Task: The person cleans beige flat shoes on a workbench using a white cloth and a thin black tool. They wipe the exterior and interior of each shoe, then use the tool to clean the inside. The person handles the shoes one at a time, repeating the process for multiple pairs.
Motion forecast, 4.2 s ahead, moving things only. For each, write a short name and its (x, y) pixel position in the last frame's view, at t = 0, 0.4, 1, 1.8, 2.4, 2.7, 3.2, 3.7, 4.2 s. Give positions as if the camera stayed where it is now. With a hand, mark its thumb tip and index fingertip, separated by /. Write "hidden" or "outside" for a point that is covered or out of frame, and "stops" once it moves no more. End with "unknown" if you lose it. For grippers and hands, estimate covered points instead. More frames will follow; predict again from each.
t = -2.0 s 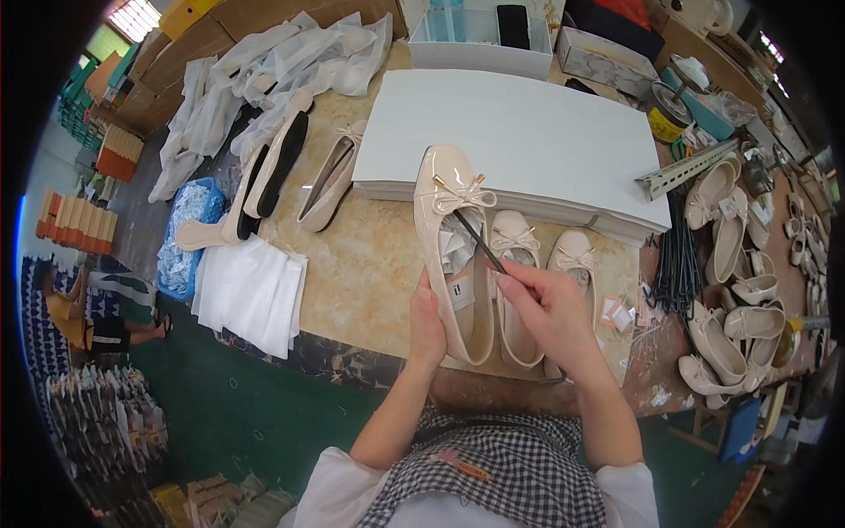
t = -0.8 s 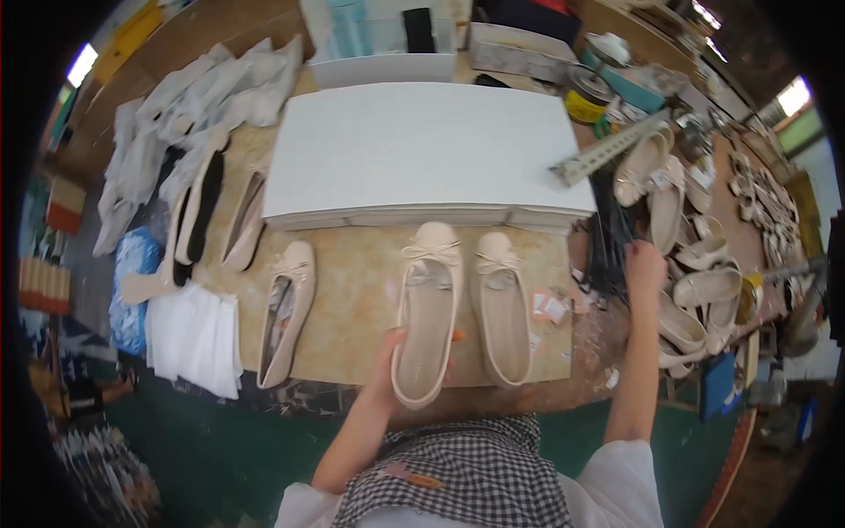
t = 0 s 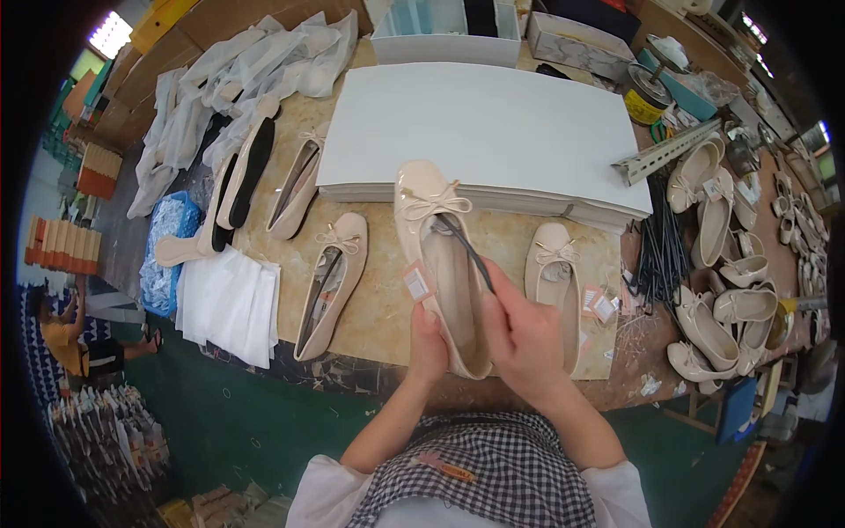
beige flat shoe with bow: (331, 284) (331, 284) (331, 284) (331, 284) (238, 156) hidden hidden hidden (261, 160)
beige flat shoe with bow and tag: (442, 268) (400, 295) (382, 286) (382, 286) (268, 162) hidden hidden hidden (274, 177)
beige flat shoe with bow: (553, 290) (553, 290) (489, 283) (463, 289) (297, 193) hidden hidden hidden (302, 185)
beige flat shoe with bow and hanging tag: (713, 218) (713, 218) (713, 218) (713, 218) (713, 218) (724, 220) (571, 240) (420, 280) (424, 298)
beige flat shoe with bow: hidden hidden hidden hidden hidden (747, 308) (747, 308) (730, 302) (485, 292)
beige flat shoe with bow and tag: hidden hidden hidden hidden hidden (752, 273) (752, 273) (752, 260) (533, 304)
thin black rod: (469, 251) (399, 300) (372, 298) (372, 298) hidden hidden hidden hidden hidden
thin black rod: hidden hidden (583, 243) (478, 287) hidden hidden hidden hidden hidden
left hand: (424, 304)/(434, 272) (371, 307)/(356, 278) (464, 304)/(479, 292) (467, 315)/(450, 283) (249, 224)/(245, 193) (330, 142)/(328, 105) (560, 260)/(552, 241) (386, 290)/(399, 283) (410, 317)/(373, 289)
right hand: (483, 299)/(487, 262) (615, 273)/(613, 256) (585, 306)/(593, 271) (482, 333)/(483, 298) (629, 314)/(629, 299) (697, 270)/(705, 262) (698, 293)/(702, 274) (750, 283)/(753, 273) (515, 304)/(520, 281)

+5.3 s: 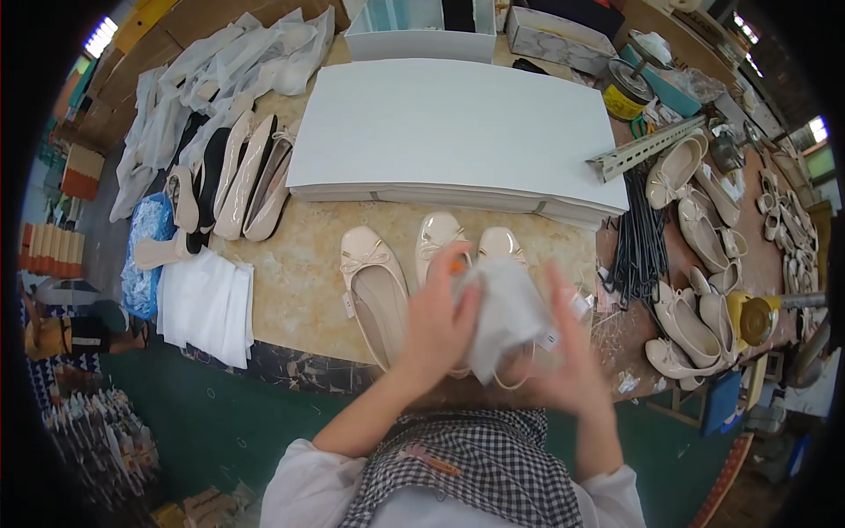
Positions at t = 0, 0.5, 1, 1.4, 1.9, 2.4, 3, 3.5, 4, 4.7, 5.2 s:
beige flat shoe with bow and hanging tag: (376, 293) (376, 293) (376, 293) (376, 293) (376, 293) (376, 293) (376, 293) (376, 293) (387, 297) (385, 294) (397, 267)
beige flat shoe with bow: (440, 257) (440, 257) (440, 257) (440, 257) (440, 257) (445, 289) stops
white tissue paper sheet: (504, 314) (502, 273) stops
white tissue paper sheet: hidden hidden (453, 132) (506, 261) (453, 289) (444, 270) (443, 260) stops
white tissue paper sheet: hidden hidden hidden hidden hidden (430, 130) (433, 124) (408, 306) (382, 295) (384, 256) (399, 226)
left hand: (488, 299)/(488, 269) (524, 389)/(511, 357) (499, 163)/(497, 119) (538, 388)/(533, 371) (442, 292)/(445, 272) (491, 374)/(471, 373) (458, 131)/(451, 110) (410, 298)/(405, 266) (443, 365)/(432, 361) (373, 337)/(365, 303) (354, 303)/(421, 282)
right hand: (531, 322)/(553, 264) (501, 290)/(491, 263) (534, 289)/(545, 254) (566, 305)/(559, 271) (459, 300)/(466, 242) (458, 279)/(452, 241) (520, 304)/(527, 265) (453, 309)/(458, 261) (401, 290)/(382, 275) (400, 270)/(406, 212) (620, 246)/(626, 249)

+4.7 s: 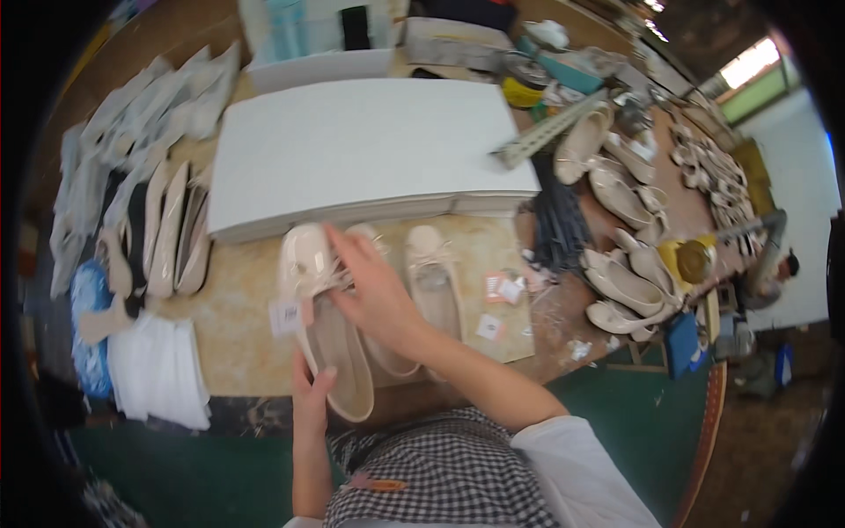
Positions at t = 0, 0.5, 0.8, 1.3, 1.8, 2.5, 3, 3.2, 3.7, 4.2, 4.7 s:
beige flat shoe with bow and hanging tag: (325, 321) (331, 293) (339, 291) (327, 285) (326, 304) (249, 328) stops
beige flat shoe with bow: (383, 317) (383, 317) (383, 317) (383, 317) (383, 317) (380, 313) (344, 281) (345, 283) (327, 321) (294, 332) (294, 332)
beige flat shoe with bow and tag: (434, 290) (434, 290) (434, 290) (434, 290) (434, 290) (434, 290) (434, 290) (434, 290) (434, 290) (393, 304) (346, 290)
thin black rod: hidden hidden hidden (341, 277) (327, 304) (243, 343) stops
thin black rod: hidden hidden hidden hidden hidden (581, 196) (378, 281) (365, 279) (333, 333) (287, 340) (287, 340)
thin black rod: hidden hidden hidden hidden hidden hidden hidden hidden hidden (553, 221) (375, 283)
white tissue paper sheet: (432, 276) (432, 276) (432, 276) (432, 276) (432, 276) (432, 276) (432, 276) (432, 276) (432, 276) (390, 275) (339, 259)
white tissue paper sheet: (374, 278) (374, 278) (374, 278) (374, 278) (374, 278) (375, 275) (340, 260) (340, 261) hidden hidden hidden
white tissue paper sheet: (317, 284) (326, 252) (331, 249) (318, 249) (315, 267) hidden hidden hidden hidden hidden hidden
left hand: (323, 365)/(308, 334) (298, 334)/(357, 303) (287, 327)/(347, 302) (292, 326)/(319, 291) (300, 349)/(330, 321) (355, 334)/(387, 321) (338, 313)/(332, 285) (331, 320)/(332, 288) (323, 341)/(315, 324) (369, 323)/(400, 313) (339, 323)/(343, 290)
right hand: (334, 294)/(331, 237) (544, 232)/(551, 234) (585, 219)/(589, 217) (377, 317)/(365, 300) (348, 332)/(339, 310) (572, 223)/(575, 213) (409, 335)/(396, 302) (398, 321)/(388, 288) (455, 295)/(451, 273) (556, 248)/(561, 239) (404, 322)/(395, 295)

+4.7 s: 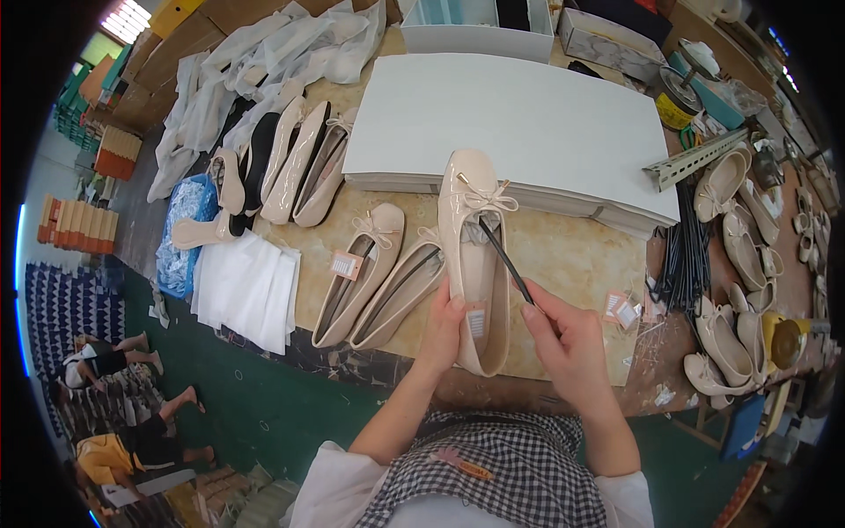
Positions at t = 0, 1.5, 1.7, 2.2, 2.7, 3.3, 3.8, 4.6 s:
beige flat shoe with bow and tag: (475, 263) (313, 133) stops
beige flat shoe with bow: (722, 345) (723, 348) (746, 329) (495, 284) (375, 257) (476, 284) stops
beige flat shoe with bow: (716, 378) (697, 376) (715, 351) (488, 252) (526, 288) stops
beige flat shoe with bow: hidden (792, 357) (792, 357) (745, 348) (564, 291) (569, 292) (578, 260) (569, 275)
white tissue paper sheet: hidden hidden hidden hidden (509, 120) (509, 120) (613, 298) (574, 262)
left hand: (459, 294)/(467, 262) (454, 188)/(472, 162) (591, 382)/(621, 331) (430, 277)/(404, 238) (325, 292)/(332, 265) (512, 124)/(508, 78) (583, 343)/(584, 330) (579, 383)/(564, 376)
right hand: (526, 311)/(525, 281) (713, 389)/(724, 365) (709, 393)/(731, 364) (718, 339)/(722, 342) (541, 375)/(548, 357) (582, 320)/(594, 281) (615, 319)/(594, 292) (570, 281)/(567, 255)

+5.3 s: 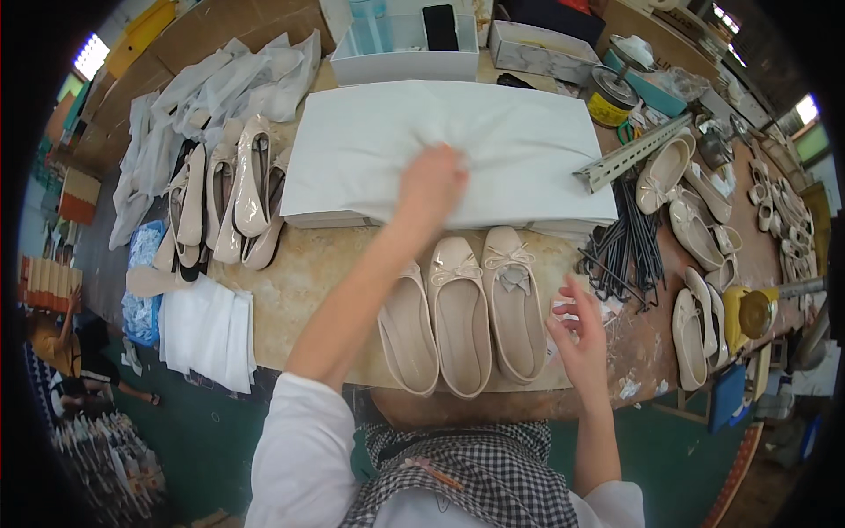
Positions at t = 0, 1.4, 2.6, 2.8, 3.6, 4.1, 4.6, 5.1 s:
beige flat shoe with bow: (408, 327) (408, 327) (397, 304) (396, 298) (381, 321) (408, 282) (392, 311) (335, 309)
beige flat shoe with bow: (459, 317) (454, 298) (460, 296) (460, 296) (460, 296) (460, 296) (460, 296) (440, 313)
thin black rod: hidden hidden hidden hidden hidden (432, 285) (395, 318) (324, 317)
white tissue paper sheet: (442, 156) (452, 284) (457, 279) (457, 279) (457, 279) (457, 279) (457, 279) (434, 282)
white tissue paper sheet: hidden (447, 151) (406, 344) (395, 284) (367, 286) (410, 250) (391, 272) hidden
left hand: (468, 182)/(460, 164) (495, 343)/(474, 333) (440, 387)/(433, 378) (449, 384)/(438, 383) (356, 340)/(357, 316) (402, 321)/(390, 285) (363, 331)/(372, 320) (419, 316)/(415, 293)
right hand: (550, 322)/(568, 277) (467, 276)/(475, 238) (425, 325)/(414, 311) (402, 300)/(393, 280) (647, 283)/(652, 274) (455, 331)/(451, 302) (443, 342)/(437, 309) (607, 244)/(607, 266)

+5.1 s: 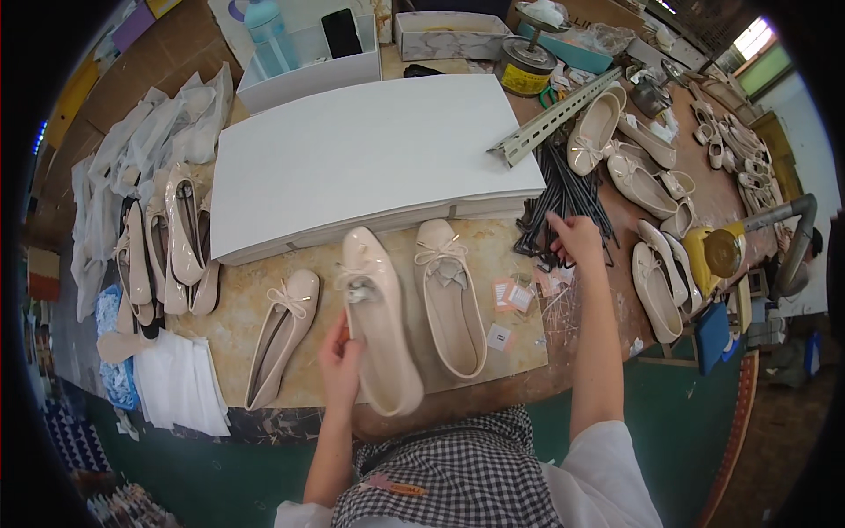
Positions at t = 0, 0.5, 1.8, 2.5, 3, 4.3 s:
beige flat shoe with bow: (380, 321) (363, 301) (328, 340) (328, 340) (328, 340) hidden
beige flat shoe with bow: (450, 298) (450, 298) (450, 298) (380, 287) (371, 306) hidden
thin black rod: hidden (551, 216) (321, 350) (321, 350) (321, 350) hidden
thin black rod: hidden hidden hidden (421, 314) (403, 301) hidden
white tissue paper sheet: (448, 272) (448, 272) (448, 272) (375, 255) (361, 270) hidden
white tissue paper sheet: (366, 292) (351, 266) hidden hidden hidden hidden
left hand: (362, 327)/(357, 304) (333, 323)/(360, 307) (428, 327)/(407, 287) (375, 315)/(365, 286) (361, 346)/(366, 300) (114, 262)/(104, 264)
right hand: (548, 213)/(553, 236) (540, 261)/(542, 247) (548, 215)/(558, 228) (471, 376)/(462, 346) (415, 328)/(411, 303) (635, 297)/(643, 277)

